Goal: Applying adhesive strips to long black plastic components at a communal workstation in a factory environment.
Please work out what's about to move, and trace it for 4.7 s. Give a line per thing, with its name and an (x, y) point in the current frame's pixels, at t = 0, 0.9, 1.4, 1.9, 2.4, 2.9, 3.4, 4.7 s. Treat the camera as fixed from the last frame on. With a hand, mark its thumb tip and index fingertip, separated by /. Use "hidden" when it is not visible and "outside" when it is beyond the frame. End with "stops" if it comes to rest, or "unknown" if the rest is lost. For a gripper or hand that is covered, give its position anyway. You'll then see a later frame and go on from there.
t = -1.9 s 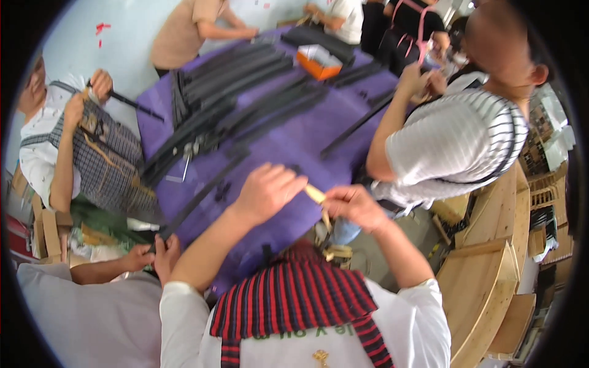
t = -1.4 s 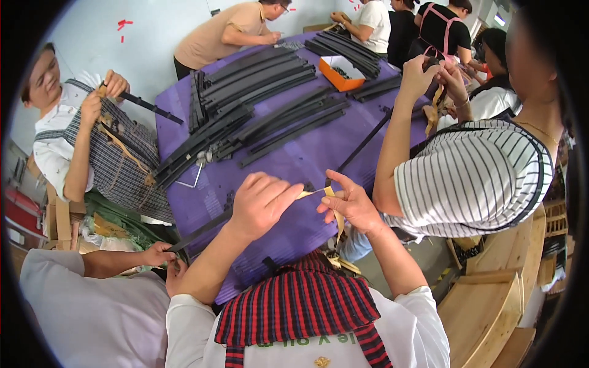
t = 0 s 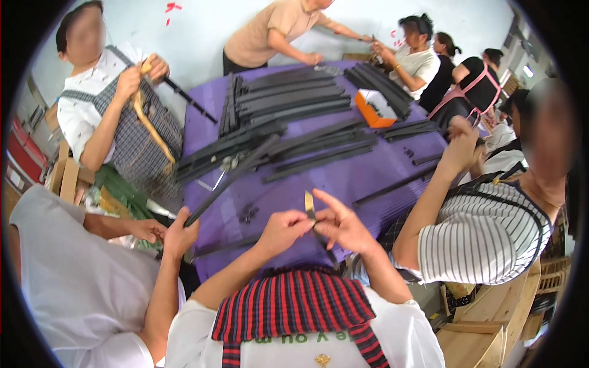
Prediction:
black adhesive strip with yellow backing: (318, 232) (365, 228) (352, 225) (343, 230) (362, 245) (358, 239) (350, 237) (354, 212)
long black plastic bar: (248, 242) (248, 242) (266, 235) (264, 236) (257, 232) (263, 227) stops
left hand: (310, 223)/(308, 226) (194, 284)/(201, 279) (275, 244)/(274, 236) (293, 235)/(290, 225) (288, 227)/(284, 219) (249, 204)/(246, 202) (245, 201)/(243, 198) (312, 221)/(312, 208)
right hand: (318, 229)/(317, 191) (360, 211)/(353, 214) (349, 228)/(344, 227) (344, 231)/(343, 238) (362, 249)/(360, 255) (355, 243)/(355, 252) (347, 239)/(347, 241) (344, 211)/(345, 212)

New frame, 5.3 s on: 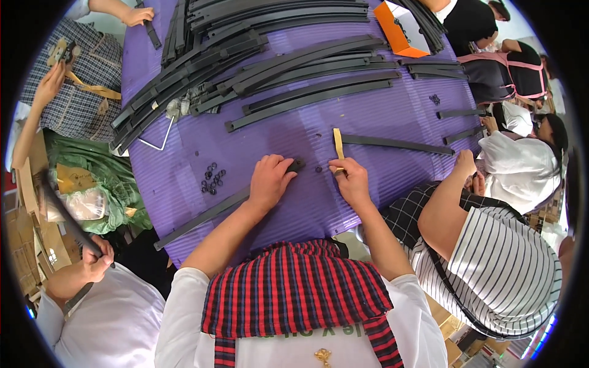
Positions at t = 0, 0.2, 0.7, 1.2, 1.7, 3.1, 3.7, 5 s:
black adhesive strip with yellow backing: (341, 167) (329, 167) (321, 164) (318, 165) (316, 174) (329, 158) (327, 156) (306, 170)
long black plastic bar: (232, 201) (232, 201) (231, 205) (230, 206) (231, 205) (239, 201) (228, 202) (219, 206)
long black plastic bar: (74, 225) (74, 225) (74, 225) (74, 225) (74, 225) (215, 149) (215, 138) (215, 138)
left hand: (294, 176)/(291, 161) (295, 175)/(292, 162) (299, 182)/(298, 169) (300, 183)/(299, 170) (299, 183)/(298, 170) (228, 153)/(226, 140) (260, 195)/(255, 181) (247, 202)/(243, 187)
right hand: (331, 169)/(331, 163) (323, 172)/(323, 165) (313, 167)/(314, 171) (312, 169)/(314, 170) (313, 180)/(310, 170) (324, 165)/(323, 161) (324, 165)/(324, 159) (303, 175)/(300, 166)

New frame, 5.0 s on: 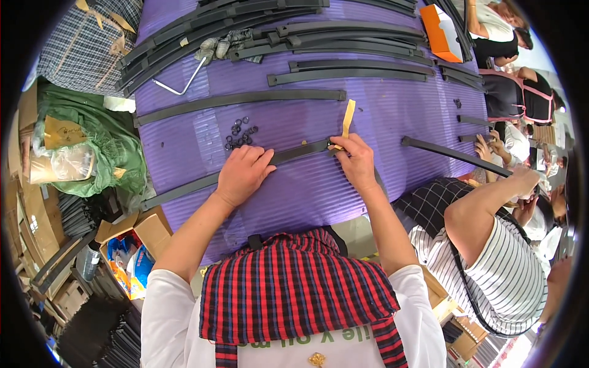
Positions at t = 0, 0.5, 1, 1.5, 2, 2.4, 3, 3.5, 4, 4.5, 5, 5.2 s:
black adhesive strip with yellow backing: (341, 144) (338, 146) (339, 145) (361, 168) (340, 184) (334, 188) (332, 181) (334, 176) (328, 171) stops
long black plastic bar: (241, 171) (241, 170) (241, 171) (240, 173) (255, 173) stops
left hand: (273, 170)/(271, 152) (272, 169)/(272, 152) (272, 168)/(271, 152) (272, 169)/(271, 151) (341, 173)/(339, 164) (326, 168)/(324, 164) (321, 165)/(319, 156) (321, 142)/(317, 138) (318, 135)/(313, 132) (318, 135)/(311, 133) (318, 134)/(313, 134) (317, 134)/(316, 119)
right hand: (336, 150)/(335, 140) (339, 150)/(333, 139) (336, 150)/(333, 136) (357, 175)/(353, 183) (340, 187)/(329, 193) (337, 201)/(334, 192) (333, 191)/(327, 197) (342, 199)/(342, 207) (338, 188)/(335, 198) (336, 187)/(334, 196) stops

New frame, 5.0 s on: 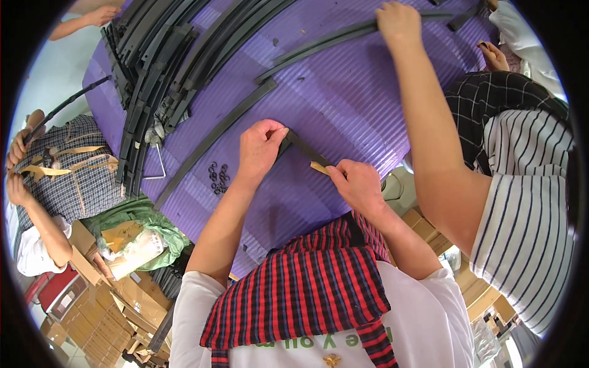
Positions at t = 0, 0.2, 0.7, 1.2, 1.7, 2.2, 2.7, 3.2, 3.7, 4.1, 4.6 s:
black adhesive strip with yellow backing: (315, 156) (315, 158) (315, 157) (314, 163) (312, 192) (356, 214) (319, 224) (327, 239) (357, 230) (327, 258) (316, 219)
long black plastic bar: (262, 175) (262, 175) (234, 200) (233, 218) (233, 264) (266, 245) (263, 289) (250, 322) (246, 338) (233, 321) (238, 296)
left hand: (285, 131)/(282, 133) (284, 131)/(272, 119) (289, 147)/(289, 131) (288, 147)/(280, 131) (283, 192)/(272, 170) (283, 203)/(278, 185) (302, 220)/(300, 203) (323, 245)/(309, 224) (329, 253)/(311, 243) (309, 229)/(295, 226) (318, 217)/(306, 196)
right hand: (331, 169)/(340, 176) (330, 170)/(339, 177) (330, 168)/(339, 176) (328, 182)/(338, 185) (326, 200)/(333, 199) (313, 219)/(322, 189) (321, 232)/(315, 216) (318, 243)/(321, 241) (343, 227)/(339, 215) (310, 271)/(307, 257) (308, 223)/(310, 221)

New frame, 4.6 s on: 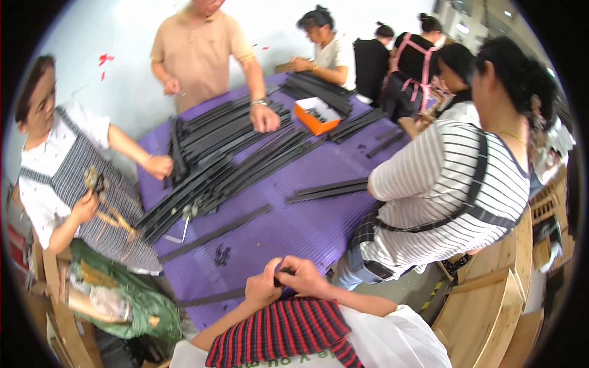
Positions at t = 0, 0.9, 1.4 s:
black adhesive strip with yellow backing: (283, 272) (270, 277) (273, 279)
long black plastic bar: (228, 295) (253, 277) (251, 282)
left hand: (285, 280)/(278, 260) (267, 274)/(258, 252) (263, 280)/(257, 259)
right hand: (278, 274)/(280, 274) (268, 269)/(273, 273) (269, 286)/(269, 277)

